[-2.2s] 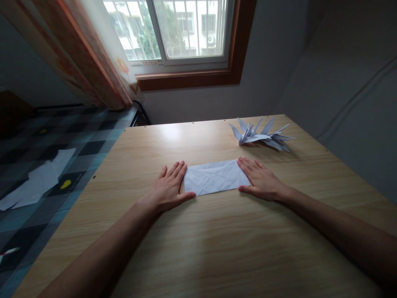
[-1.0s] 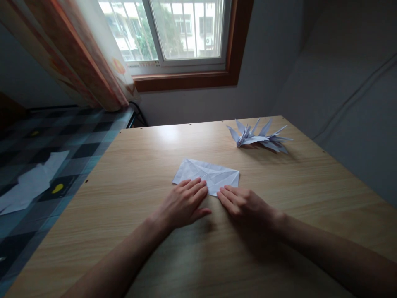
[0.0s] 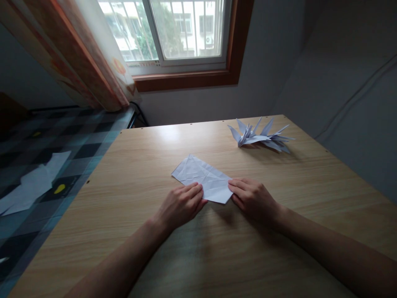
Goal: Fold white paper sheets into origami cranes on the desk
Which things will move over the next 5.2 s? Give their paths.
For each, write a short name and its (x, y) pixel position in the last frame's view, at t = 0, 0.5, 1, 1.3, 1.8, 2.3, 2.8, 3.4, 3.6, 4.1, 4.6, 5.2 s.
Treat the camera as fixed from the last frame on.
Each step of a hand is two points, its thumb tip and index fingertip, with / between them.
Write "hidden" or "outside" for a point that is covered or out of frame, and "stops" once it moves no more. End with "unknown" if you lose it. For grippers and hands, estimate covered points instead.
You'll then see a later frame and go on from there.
white origami paper sheet: (205, 180) (200, 175) (201, 176) (200, 178) (200, 179) (201, 179) (197, 176) (197, 168) (206, 172) (213, 192) (214, 195) (214, 190)
left hand: (206, 200)/(205, 196) (203, 191)/(197, 198) (201, 188)/(198, 188) (198, 194)/(212, 179) (203, 196)/(211, 179) (205, 198)/(209, 180) (200, 196)/(201, 189) (202, 184)/(198, 178) (201, 183)/(196, 170) (200, 189)/(197, 166) (196, 193)/(207, 180) (205, 198)/(209, 197)
right hand: (233, 193)/(227, 190) (229, 183)/(231, 190) (223, 179)/(227, 179) (224, 178)/(225, 170) (210, 224)/(209, 182) (226, 222)/(226, 184) (229, 202)/(226, 182) (229, 203)/(222, 195) (235, 196)/(221, 198) (228, 208)/(218, 207) (234, 209)/(226, 210) (236, 202)/(236, 207)

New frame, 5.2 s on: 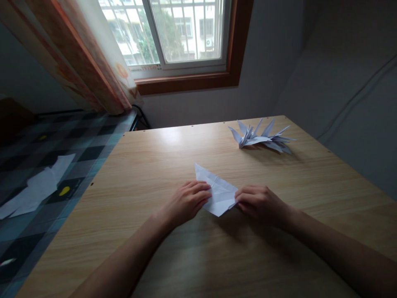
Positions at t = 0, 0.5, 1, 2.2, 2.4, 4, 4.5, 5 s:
white origami paper sheet: (216, 191) (215, 186) (211, 186) (213, 188) (212, 188) (211, 174) (212, 171) (216, 169)
left hand: (207, 199)/(211, 198) (208, 199)/(216, 192) (214, 204)/(219, 185) (213, 192)/(218, 181) (214, 195)/(218, 187) unknown
right hand: (238, 203)/(238, 208) (233, 190)/(227, 182) (235, 204)/(223, 194) (233, 202)/(224, 197) (230, 200)/(224, 198) (210, 185)/(213, 168) (211, 182)/(214, 167) (218, 177)/(227, 155)

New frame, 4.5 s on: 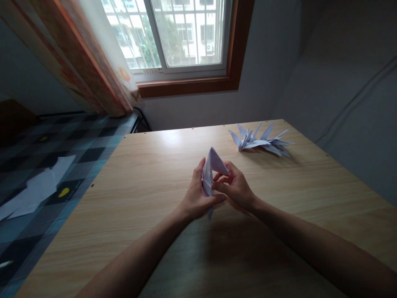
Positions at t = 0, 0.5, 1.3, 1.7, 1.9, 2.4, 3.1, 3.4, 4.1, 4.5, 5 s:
white origami paper sheet: (212, 174) (216, 172) (215, 183) (213, 183) (213, 183) (212, 184) (212, 177) (210, 179) (212, 180) (212, 178) (217, 176)
right hand: (211, 185)/(214, 170) (218, 180)/(227, 158) (222, 171)/(217, 166) (230, 179)/(217, 180) (223, 181)/(217, 180) (205, 193)/(205, 168) (223, 192)/(214, 187) (225, 190)/(222, 194) (223, 184)/(226, 187) (224, 187)/(220, 189) (228, 197)/(223, 194)

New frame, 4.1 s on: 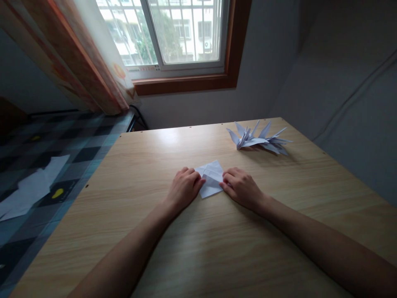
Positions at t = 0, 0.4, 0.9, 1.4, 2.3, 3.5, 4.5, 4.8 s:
white origami paper sheet: (210, 179) (210, 177) (215, 175) (216, 177) (218, 185) stops
left hand: (204, 180)/(199, 186) (203, 179)/(200, 179) (216, 197)/(212, 186) (209, 191)/(210, 183) (212, 199)/(210, 192) (218, 207)/(211, 191) (216, 212)/(209, 192) (216, 204)/(207, 193)
right hand: (221, 184)/(224, 186) (222, 186)/(218, 188) (227, 196)/(221, 193) (218, 209)/(213, 207) (227, 180)/(221, 176) (233, 185)/(222, 177) (232, 201)/(229, 188) (232, 192)/(233, 189)

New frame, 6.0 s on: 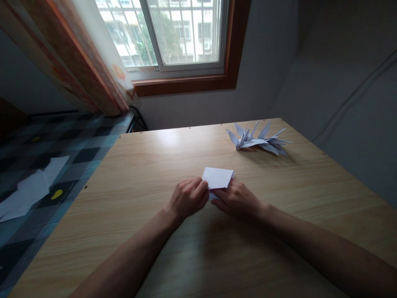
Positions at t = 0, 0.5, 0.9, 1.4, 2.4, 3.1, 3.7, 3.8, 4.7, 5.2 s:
white origami paper sheet: (217, 180) (213, 180) (215, 178) (213, 182) (209, 183) (211, 176) (210, 175) (210, 175) (208, 180) (208, 182)
left hand: (207, 189)/(204, 194) (206, 189)/(216, 185) (203, 190)/(210, 186) (210, 189)/(205, 189) (203, 189)/(201, 164) (208, 189)/(203, 160) (206, 184)/(200, 159) (206, 184)/(202, 160) (197, 187)/(199, 187) (203, 184)/(201, 185)
right hand: (214, 199)/(213, 194) (209, 203)/(206, 189) (218, 199)/(217, 192) (219, 199)/(224, 199) (219, 205)/(214, 200) (208, 206)/(199, 181) (213, 191)/(217, 196) (214, 192)/(216, 195) (218, 194)/(214, 196) (217, 194)/(213, 191)

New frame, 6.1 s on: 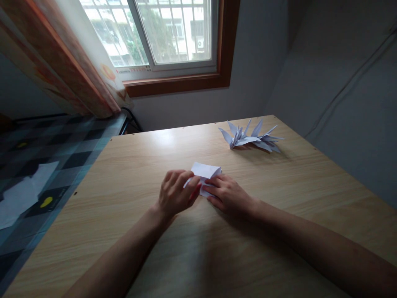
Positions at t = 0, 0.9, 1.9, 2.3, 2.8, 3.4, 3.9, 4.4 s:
white origami paper sheet: (204, 176) (214, 178) (217, 178) (217, 180) (215, 186) (214, 185) (215, 185) (218, 173)
left hand: (198, 184)/(201, 178) (202, 194)/(206, 197) (209, 198)/(216, 192) (218, 209)/(220, 194) (205, 195)/(213, 184) (217, 215)/(213, 184) (215, 231)/(223, 194) (215, 213)/(217, 178)
right hand: (208, 197)/(203, 190) (221, 185)/(223, 190) (221, 173)/(230, 144) (224, 172)/(220, 162) (224, 179)/(218, 182) (213, 207)/(219, 184) (220, 177)/(220, 164) (225, 166)/(226, 163)

